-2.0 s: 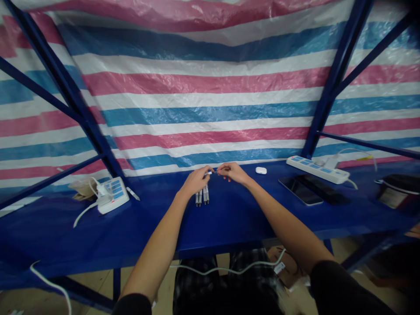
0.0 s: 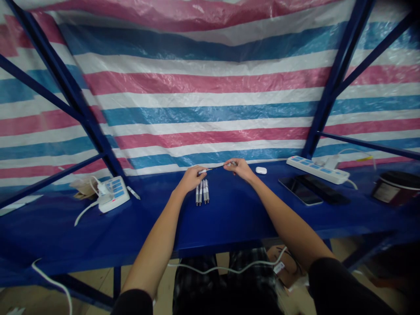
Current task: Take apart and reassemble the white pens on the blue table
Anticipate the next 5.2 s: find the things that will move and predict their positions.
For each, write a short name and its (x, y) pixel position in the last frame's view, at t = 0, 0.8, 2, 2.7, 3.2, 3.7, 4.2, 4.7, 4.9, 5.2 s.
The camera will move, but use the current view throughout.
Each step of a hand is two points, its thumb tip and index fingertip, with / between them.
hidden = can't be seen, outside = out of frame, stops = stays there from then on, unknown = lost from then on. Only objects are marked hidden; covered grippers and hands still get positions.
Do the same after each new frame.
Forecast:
left hand: (206, 173)/(210, 170) (212, 177)/(214, 172) (211, 176)/(213, 174) (214, 176)/(214, 176) stops
right hand: (224, 166)/(224, 166) (216, 173)/(217, 172) (221, 174)/(218, 171) (215, 176)/(214, 174) (213, 174)/(214, 174) (214, 173)/(215, 176) stops

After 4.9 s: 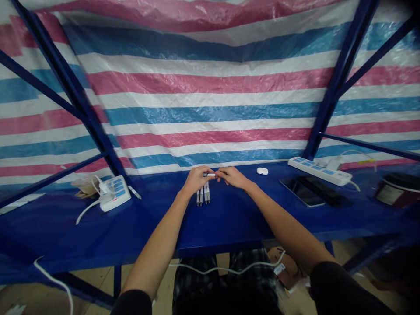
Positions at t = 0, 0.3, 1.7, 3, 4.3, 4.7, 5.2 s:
white pen with grey grip: (213, 175) (213, 175) (191, 173) (196, 192) (198, 195) stops
white pen with grey grip: (209, 192) (209, 192) (209, 192) (215, 191) (210, 181) (212, 178) (215, 172)
left hand: (215, 177)/(215, 175) (215, 177)/(215, 175) (179, 155)/(185, 162) (195, 176)/(193, 176) (201, 180)/(196, 177) (201, 178)/(198, 175) (215, 175)/(217, 174)
right hand: (215, 174)/(216, 177) (215, 174)/(216, 178) (210, 174)/(209, 176) (211, 189)/(219, 191) (208, 185)/(212, 185) unknown

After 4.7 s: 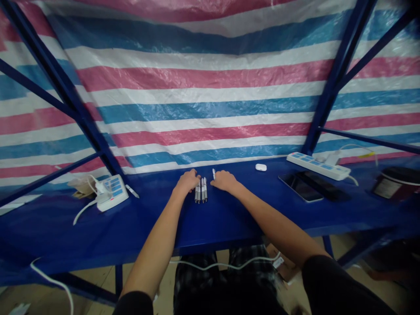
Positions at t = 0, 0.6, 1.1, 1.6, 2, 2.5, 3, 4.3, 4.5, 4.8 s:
white pen with grey grip: (210, 176) (213, 170) (213, 171) (212, 171) (212, 171) (213, 171) (213, 172) (208, 167) stops
left hand: (199, 176)/(197, 173) (213, 173)/(215, 171) (214, 173)/(214, 175) (213, 173)/(213, 172) (213, 173)/(214, 172) (214, 174)/(215, 171) (213, 174)/(214, 172) (208, 168)/(208, 170) stops

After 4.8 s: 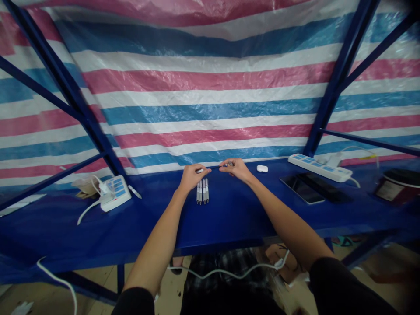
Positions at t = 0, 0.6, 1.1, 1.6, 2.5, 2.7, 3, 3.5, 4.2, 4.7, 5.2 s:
left hand: (211, 170)/(208, 171) (207, 171)/(212, 166) (208, 173)/(210, 169) (212, 176)/(214, 172) (209, 173)/(211, 170) (209, 173)/(211, 170) (210, 174)/(212, 171) (214, 173)/(216, 176) (214, 176)/(214, 170) (214, 176)/(214, 174) (214, 176)/(214, 174)
right hand: (219, 168)/(220, 167) (224, 166)/(225, 165) (223, 168)/(224, 167) (218, 173)/(219, 172) (225, 167)/(222, 165) (224, 169)/(223, 166) (222, 172)/(221, 169) (215, 174)/(215, 173) stops

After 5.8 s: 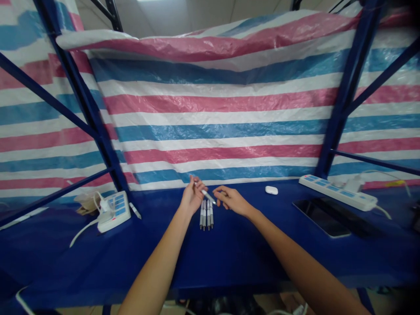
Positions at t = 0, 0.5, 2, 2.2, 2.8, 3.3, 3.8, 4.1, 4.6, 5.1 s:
white pen with grey grip: (206, 193) (192, 198) (208, 216) stops
white pen with grey grip: (212, 214) (212, 214) (222, 191) (223, 193) (223, 196) (222, 192) (221, 192) (220, 192) (216, 191) (212, 191)
left hand: (192, 175)/(197, 181) (184, 178)/(187, 180) (218, 194)/(217, 182) (224, 197)/(226, 192) (222, 198)/(224, 198) (220, 194)/(223, 192) (220, 195)/(222, 191) (219, 195)/(222, 192) (215, 193)/(220, 189) (214, 190)/(215, 192)
right hand: (215, 194)/(214, 195) (215, 196)/(213, 198) (222, 194)/(220, 194) (220, 195)/(220, 193) (222, 193)/(224, 200) (221, 192)/(223, 189) (222, 192)/(223, 187) (222, 192)/(222, 187) (225, 191)/(225, 187) (234, 186)/(233, 186)

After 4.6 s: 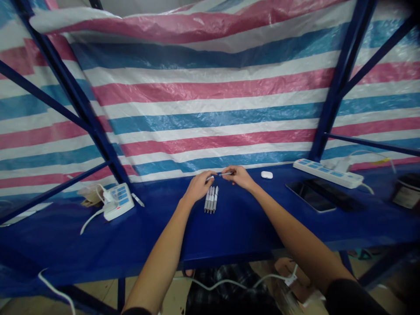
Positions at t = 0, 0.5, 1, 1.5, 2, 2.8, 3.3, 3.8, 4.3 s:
right hand: (223, 177)/(222, 174) (231, 172)/(230, 173) (223, 171)/(225, 174) (230, 169)/(231, 170) (229, 170)/(230, 171) (220, 177)/(221, 177) (228, 168)/(226, 171) (226, 179)/(225, 176) (220, 183)/(219, 179)

